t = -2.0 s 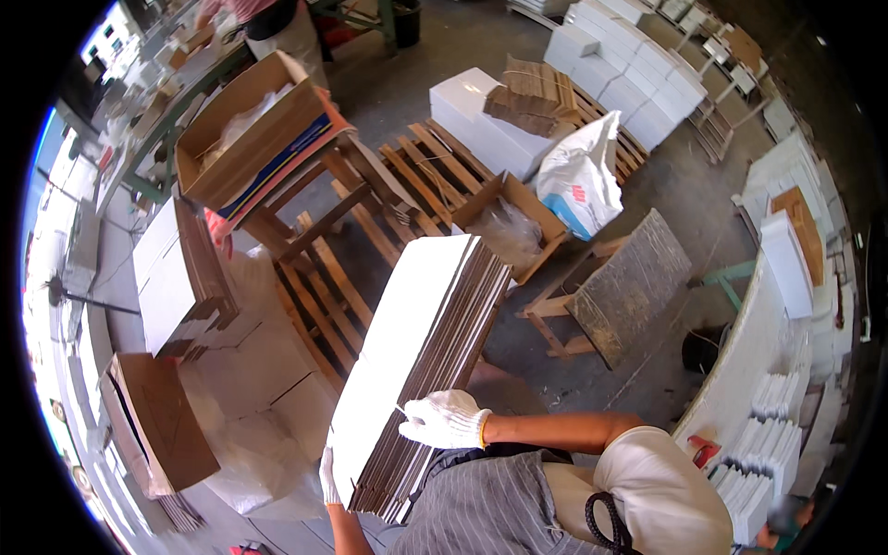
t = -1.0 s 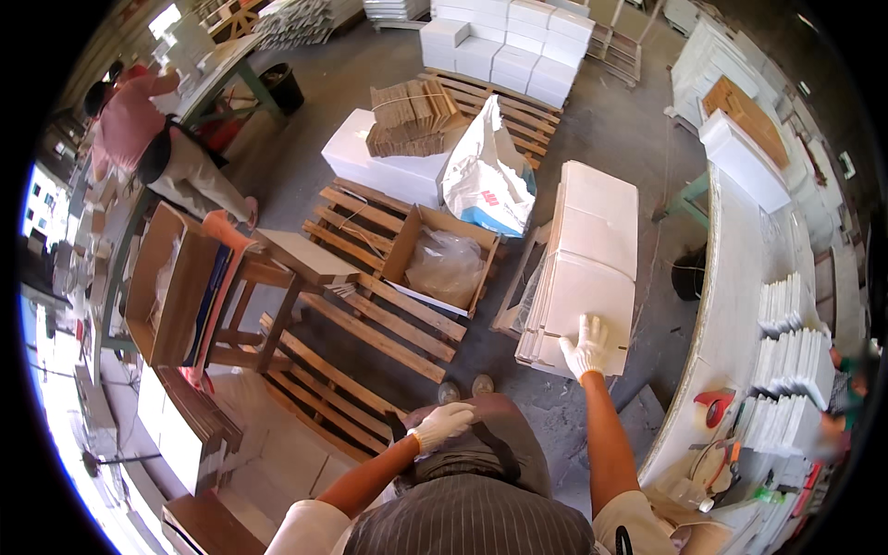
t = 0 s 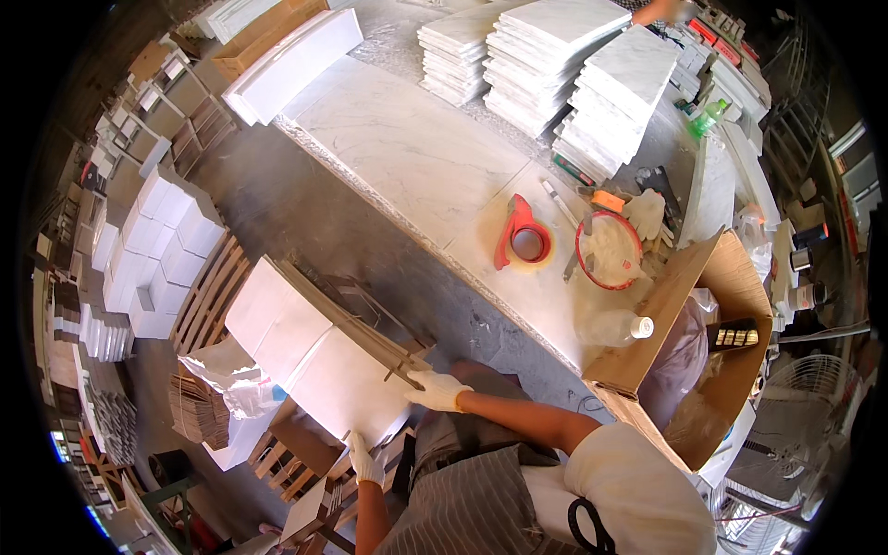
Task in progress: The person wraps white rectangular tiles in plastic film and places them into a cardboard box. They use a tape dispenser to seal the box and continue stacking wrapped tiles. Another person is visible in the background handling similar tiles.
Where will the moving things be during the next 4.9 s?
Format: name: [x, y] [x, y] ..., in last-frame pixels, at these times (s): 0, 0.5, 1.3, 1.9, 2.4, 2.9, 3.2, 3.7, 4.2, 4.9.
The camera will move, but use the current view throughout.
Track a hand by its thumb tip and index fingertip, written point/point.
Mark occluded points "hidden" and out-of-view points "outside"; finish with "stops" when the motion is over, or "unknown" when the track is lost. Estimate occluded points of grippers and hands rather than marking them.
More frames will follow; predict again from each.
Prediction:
thin metal blade: [570, 265] [570, 265] [541, 297] [541, 297] [523, 299] [383, 365] [350, 368] [340, 366] [331, 364] [332, 363]
left hand: [354, 434]/[360, 435] [358, 432]/[360, 433] [372, 431]/[371, 423] [380, 425]/[380, 426] [379, 428]/[382, 425] [371, 430]/[372, 426] [336, 411]/[312, 406] [327, 369]/[327, 364] [320, 366]/[320, 364] [315, 378]/[309, 372]
right hand: [409, 395]/[413, 371] [537, 289]/[565, 269] [532, 322]/[546, 295] [538, 315]/[544, 292] [539, 305]/[543, 292] [402, 353]/[398, 345] [379, 372]/[375, 366] [371, 374]/[373, 379] [354, 363]/[358, 368] [350, 373]/[352, 373]

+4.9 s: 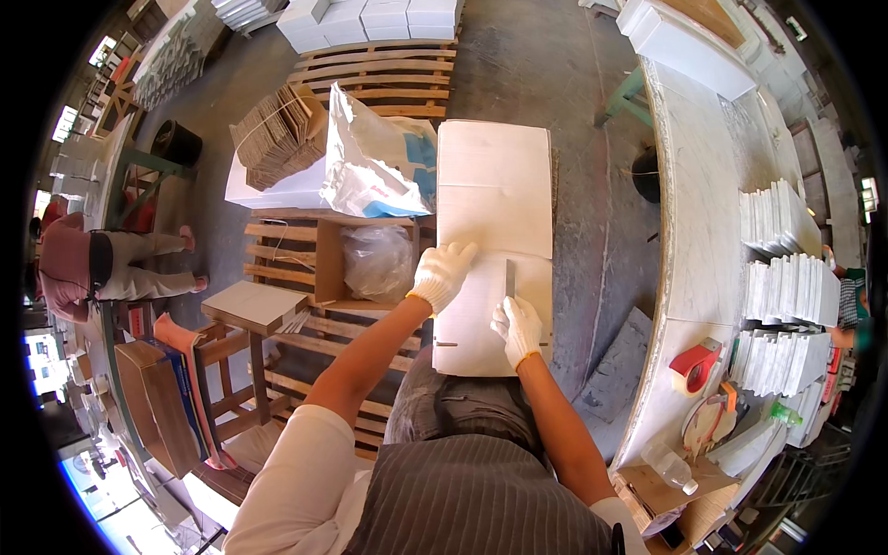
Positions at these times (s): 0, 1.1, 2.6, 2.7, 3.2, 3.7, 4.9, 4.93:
thin metal blade: [511, 282] [490, 251] [652, 428] [652, 423] [663, 420] stops
left hand: [466, 264]/[466, 253] [474, 259]/[472, 254] [500, 344]/[511, 324] [503, 346]/[511, 322] [493, 336]/[494, 315] [493, 330]/[491, 314] [473, 229]/[467, 227] [473, 221]/[467, 220]
right hand: [506, 300]/[503, 299] [479, 271]/[478, 269] [637, 427]/[639, 426] [638, 426]/[643, 423] [635, 417]/[642, 411] [633, 416]/[640, 407] [624, 412]/[642, 407] [627, 409]/[645, 404]

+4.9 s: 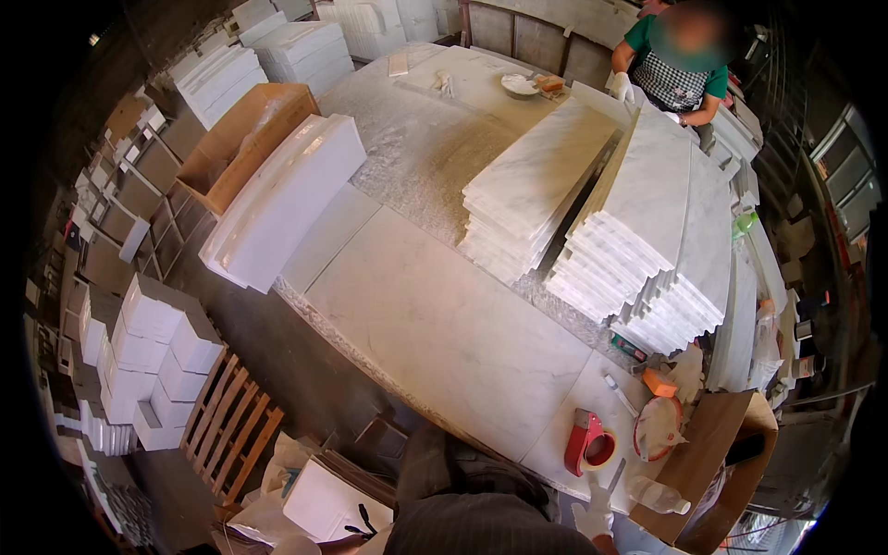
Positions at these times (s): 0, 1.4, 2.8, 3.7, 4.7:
white rectangular marble tile: [541, 161] [541, 161] [553, 149] [528, 148] [403, 309]
left hand: [360, 525]/[358, 523] [380, 394]/[369, 400] [516, 172]/[509, 175] [498, 158]/[501, 165] [346, 256]/[350, 245]
right hand: [577, 505]/[589, 485] [470, 384]/[464, 394] [521, 231]/[541, 225] [512, 209]/[521, 212] [407, 367]/[415, 351]

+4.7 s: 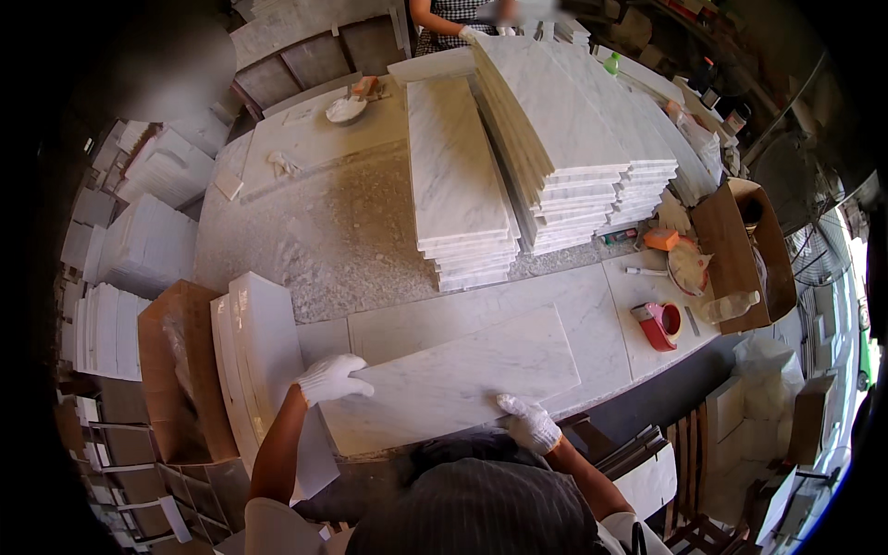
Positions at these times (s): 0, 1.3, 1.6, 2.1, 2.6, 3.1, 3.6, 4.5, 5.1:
white rectangular marble tile: [451, 380] [476, 351] stops
clear plastic film sheet: hidden [181, 352] [185, 352] [134, 361] [239, 311] [416, 376] [459, 362] [476, 366] [474, 374]
left hand: [371, 392]/[358, 378] [200, 383]/[171, 376] [185, 383]/[181, 385] [99, 337]/[98, 335] [333, 331]/[331, 322] [478, 415]/[483, 389] [428, 369]/[421, 357] [430, 387]/[418, 351] [442, 432]/[437, 426]
right hand: [499, 413]/[490, 397] [529, 367]/[518, 392] [509, 376]/[503, 400] [480, 380]/[490, 409] [475, 374]/[468, 365] [471, 359]/[465, 368] [503, 357]/[500, 369] [560, 368]/[555, 376] [585, 399]/[576, 408]

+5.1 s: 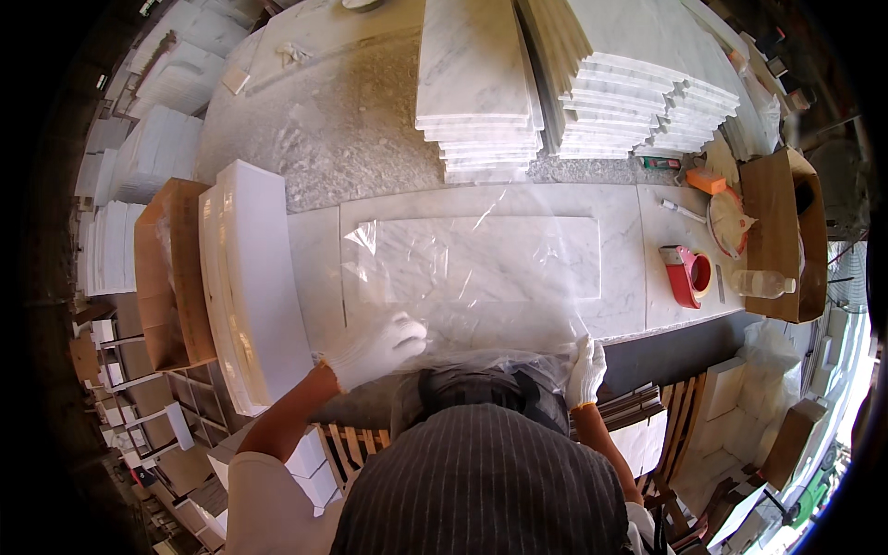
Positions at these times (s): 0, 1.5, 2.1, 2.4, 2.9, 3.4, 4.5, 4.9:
left hand: [420, 348]/[417, 340] [382, 389]/[384, 364] [412, 400]/[406, 390] [370, 291]/[348, 279] [358, 253]/[349, 257] [358, 247]/[349, 251] [495, 289]/[499, 262] [495, 292]/[498, 262]
right hand: [590, 335]/[579, 344] [542, 301]/[553, 274] [541, 302]/[552, 274] [542, 299]/[554, 272] [542, 297]/[552, 268] [544, 299]/[553, 272] [548, 291]/[556, 263] [552, 274]/[558, 249]

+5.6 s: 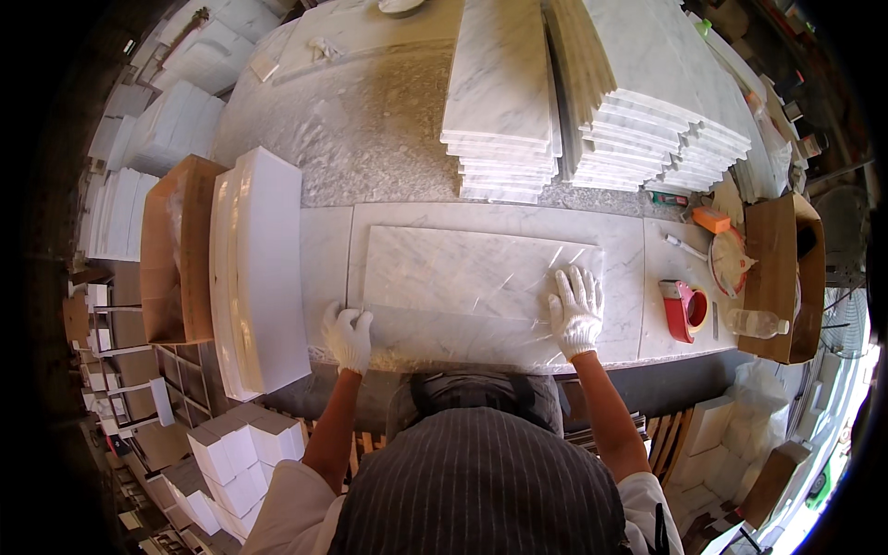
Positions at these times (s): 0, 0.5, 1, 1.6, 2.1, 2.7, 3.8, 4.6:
white rectangular marble tile: [498, 62] [498, 62] [498, 62] [497, 58] [489, 57] [469, 72] [416, 173] [497, 262]
left hand: [367, 317]/[357, 315] [371, 310]/[357, 296] [429, 294]/[427, 267] [531, 154]/[543, 141] [517, 159]/[524, 148] [463, 49]/[434, 37] [312, 272]/[313, 249] [455, 281]/[469, 269]
right hand: [555, 297]/[563, 273] [554, 298]/[562, 273] [551, 298]/[559, 275] [551, 301]/[559, 278] [549, 309]/[556, 284] [550, 313]/[555, 290] [552, 304]/[559, 278] [546, 303]/[555, 290]

